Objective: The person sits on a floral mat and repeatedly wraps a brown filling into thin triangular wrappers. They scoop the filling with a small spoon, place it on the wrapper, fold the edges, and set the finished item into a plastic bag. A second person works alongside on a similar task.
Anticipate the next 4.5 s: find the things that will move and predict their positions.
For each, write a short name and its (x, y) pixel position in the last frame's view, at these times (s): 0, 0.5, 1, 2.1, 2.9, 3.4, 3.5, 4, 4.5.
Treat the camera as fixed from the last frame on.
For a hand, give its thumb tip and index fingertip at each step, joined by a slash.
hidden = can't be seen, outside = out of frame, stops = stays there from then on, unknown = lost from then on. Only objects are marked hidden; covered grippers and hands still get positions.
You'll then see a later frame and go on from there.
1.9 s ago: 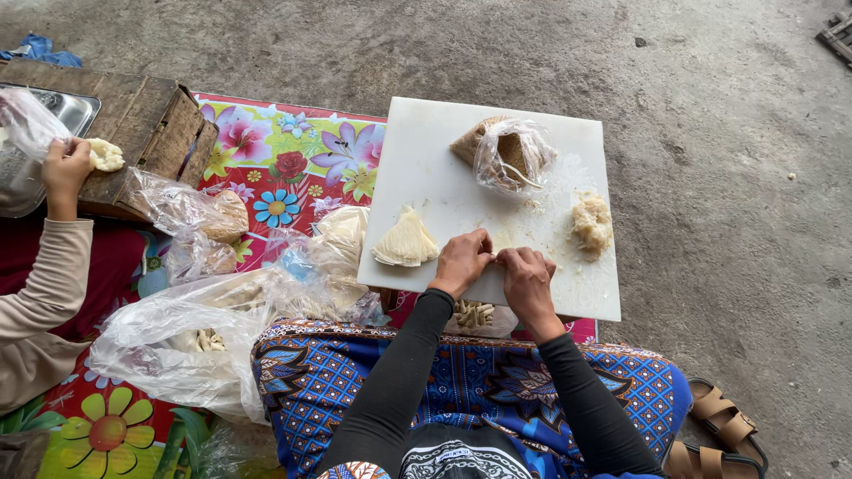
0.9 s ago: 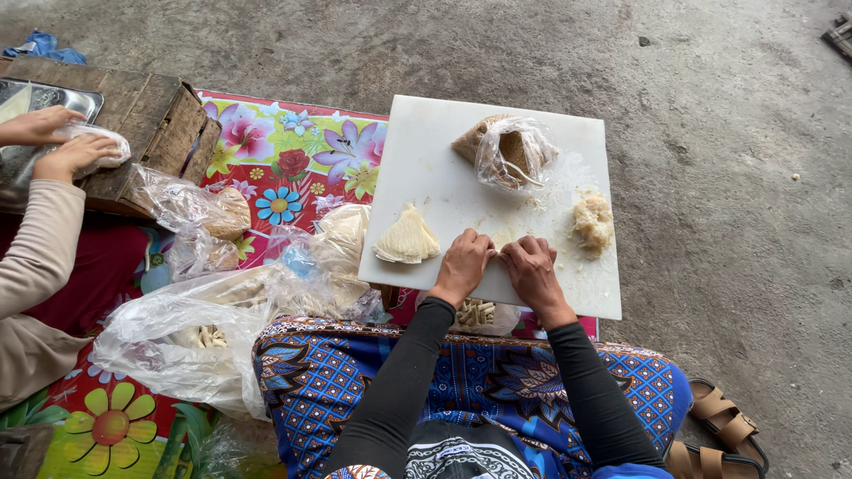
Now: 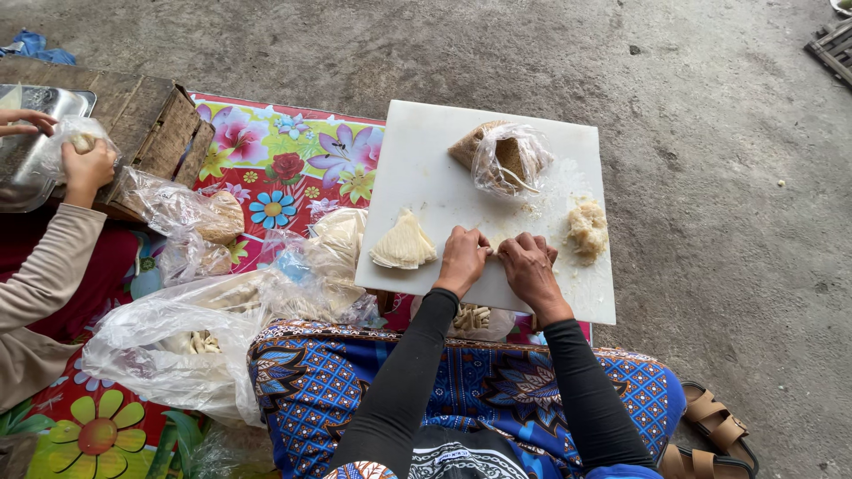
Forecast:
left hand: (489, 249)/(483, 245) (492, 246)/(487, 242) (486, 237)/(485, 233) (480, 251)/(476, 242) (396, 253)/(390, 252) (405, 263)/(394, 244) (405, 261)/(393, 242) (403, 250)/(396, 243) (389, 240)/(387, 240)
right hand: (501, 255)/(502, 252) (503, 250)/(503, 247) (515, 263)/(505, 237) (506, 262)/(507, 255) (491, 326)/(491, 314) (524, 314)/(523, 309) (542, 311)/(540, 305) (561, 307)/(557, 302) (544, 311)/(542, 304)

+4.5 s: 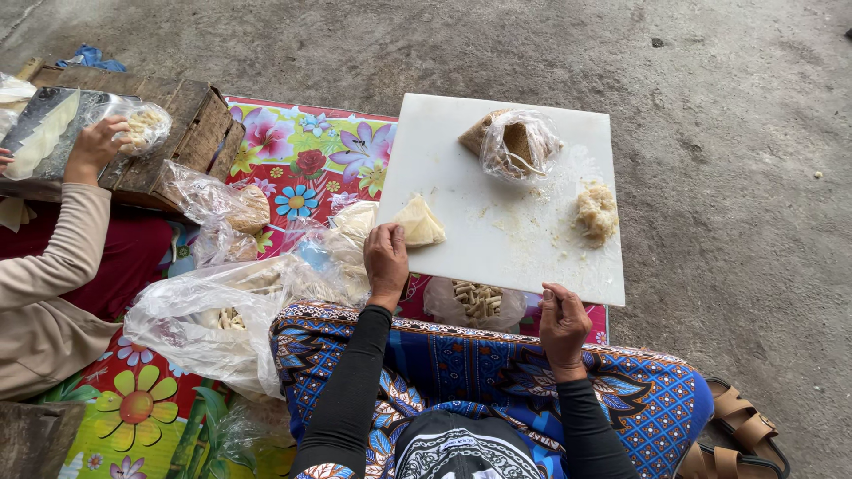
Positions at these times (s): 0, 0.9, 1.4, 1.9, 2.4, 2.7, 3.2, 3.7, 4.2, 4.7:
thin triangular pastry wrapper: hidden (402, 185) (494, 228) (493, 226) (485, 224) (487, 225) (489, 224) (494, 222) (506, 243) (491, 246)
left hand: (398, 226)/(397, 227) (404, 183)/(401, 180) (478, 235)/(478, 223) (473, 239)/(471, 234) (470, 241)/(466, 224) (471, 239)/(467, 232) (469, 239)/(469, 225) (467, 236)/(466, 218) (470, 239)/(471, 229) (498, 247)/(493, 242)
right hand: (548, 291)/(546, 285) (549, 289)/(549, 283) (545, 286)/(547, 279) (483, 252)/(484, 237) (478, 252)/(478, 240) (483, 240)/(484, 237) (480, 245)/(482, 238) (489, 236)/(490, 233) (527, 245)/(526, 237) (503, 252)/(501, 248)

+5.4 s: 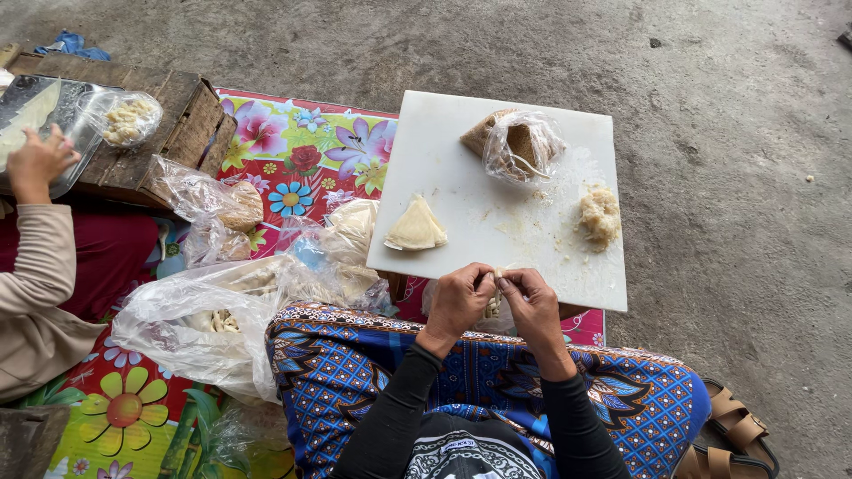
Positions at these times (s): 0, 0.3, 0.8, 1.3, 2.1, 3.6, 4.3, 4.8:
thin triangular pastry wrapper: (498, 274) (500, 283) (502, 291) (500, 294) (512, 285) (511, 229) (514, 231) (505, 236)
thin triangular pastry wrapper: hidden hidden hidden hidden (476, 281) (409, 235) (412, 233) (404, 231)
left hand: (492, 275)/(493, 272) (496, 288)/(494, 284) (494, 294)/(495, 292) (491, 299)/(491, 297) (460, 285)/(463, 281) (398, 230)/(381, 240) (402, 234)/(395, 223) (474, 254)/(486, 245)
right hand: (501, 283)/(500, 278) (500, 293)/(499, 288) (503, 300)/(501, 294) (506, 300)/(503, 296) (522, 289)/(533, 280) (497, 253)/(494, 240) (497, 261)/(490, 240) (512, 262)/(507, 250)

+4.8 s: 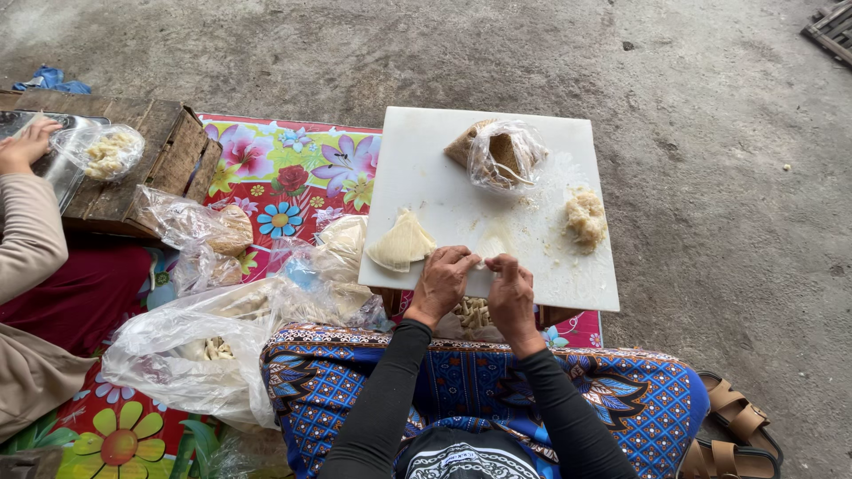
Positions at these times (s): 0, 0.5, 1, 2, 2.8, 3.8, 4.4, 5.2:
left hand: (464, 266)/(475, 256) (489, 276)/(486, 256) (492, 279)/(483, 260) (493, 281)/(486, 259) (489, 277)/(480, 263) (482, 266)/(476, 259) stops
right hand: (502, 272)/(496, 260) (602, 249)/(595, 238) (581, 257)/(574, 239) (520, 247)/(505, 226) (538, 258)/(503, 243) (525, 186)/(528, 175) (530, 181)/(527, 181) (543, 179)/(543, 178)

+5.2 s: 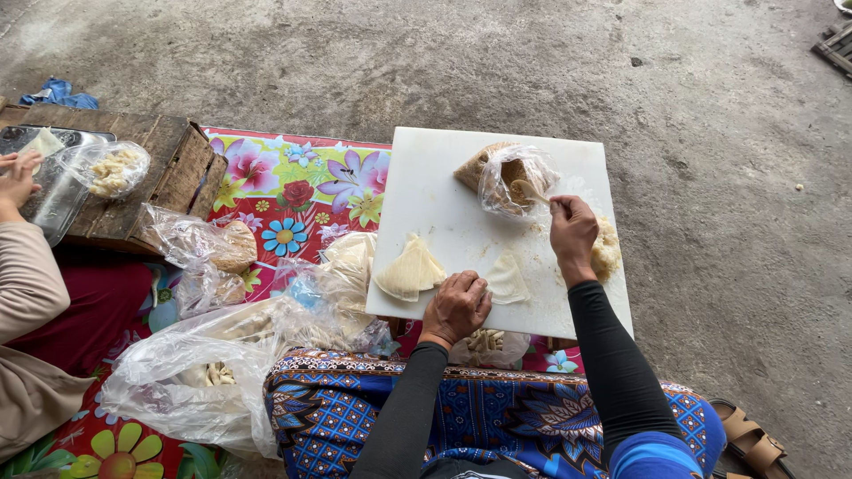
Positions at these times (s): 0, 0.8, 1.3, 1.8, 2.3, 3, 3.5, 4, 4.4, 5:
small white plastic spoon: (535, 194) (525, 283) (520, 280) (529, 193) (522, 197) stops
left hand: (487, 293)/(482, 284) (474, 292)/(472, 280) (473, 295)/(472, 279) (480, 290)/(476, 283) (483, 289)/(483, 280) (487, 292)/(470, 280) (497, 292)/(498, 282) stops
right hand: (554, 203)/(553, 202) (550, 287)/(548, 282) (551, 295)/(537, 287) (545, 206)/(540, 202) (535, 298)/(532, 289) (530, 295)/(521, 286) (533, 294)/(523, 285) (518, 296)/(514, 288) (516, 297)/(510, 287) (512, 293)/(506, 285)

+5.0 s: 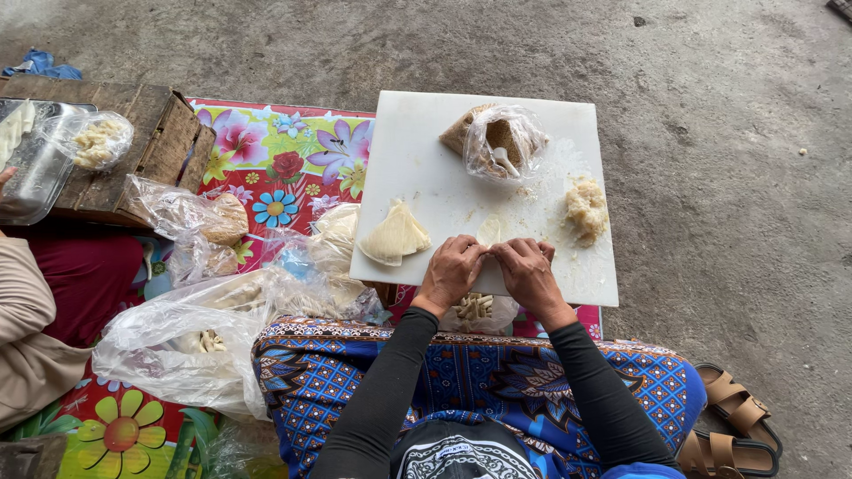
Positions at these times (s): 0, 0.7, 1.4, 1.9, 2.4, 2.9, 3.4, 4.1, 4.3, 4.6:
thin triangular pastry wrapper: (490, 237) (492, 234) (495, 234) (492, 237) (490, 237) (489, 234) (487, 228) (488, 215) (487, 210) (493, 233)
left hand: (484, 259)/(483, 249) (485, 245)/(485, 237) (488, 243)/(485, 238) (487, 242)/(482, 242) (483, 242)/(480, 239) (485, 241)/(482, 234) (464, 226)/(465, 216) (467, 230)/(467, 219) (468, 238)/(468, 229) (413, 330)/(419, 318)
right hand: (496, 257)/(490, 250) (498, 245)/(497, 243) (495, 253)/(498, 250) (493, 253)/(495, 238) (496, 239)/(495, 233) (496, 238)/(496, 234) (507, 247)/(497, 222) (513, 230)/(497, 211) (493, 214)/(493, 205) (498, 242)/(500, 236)

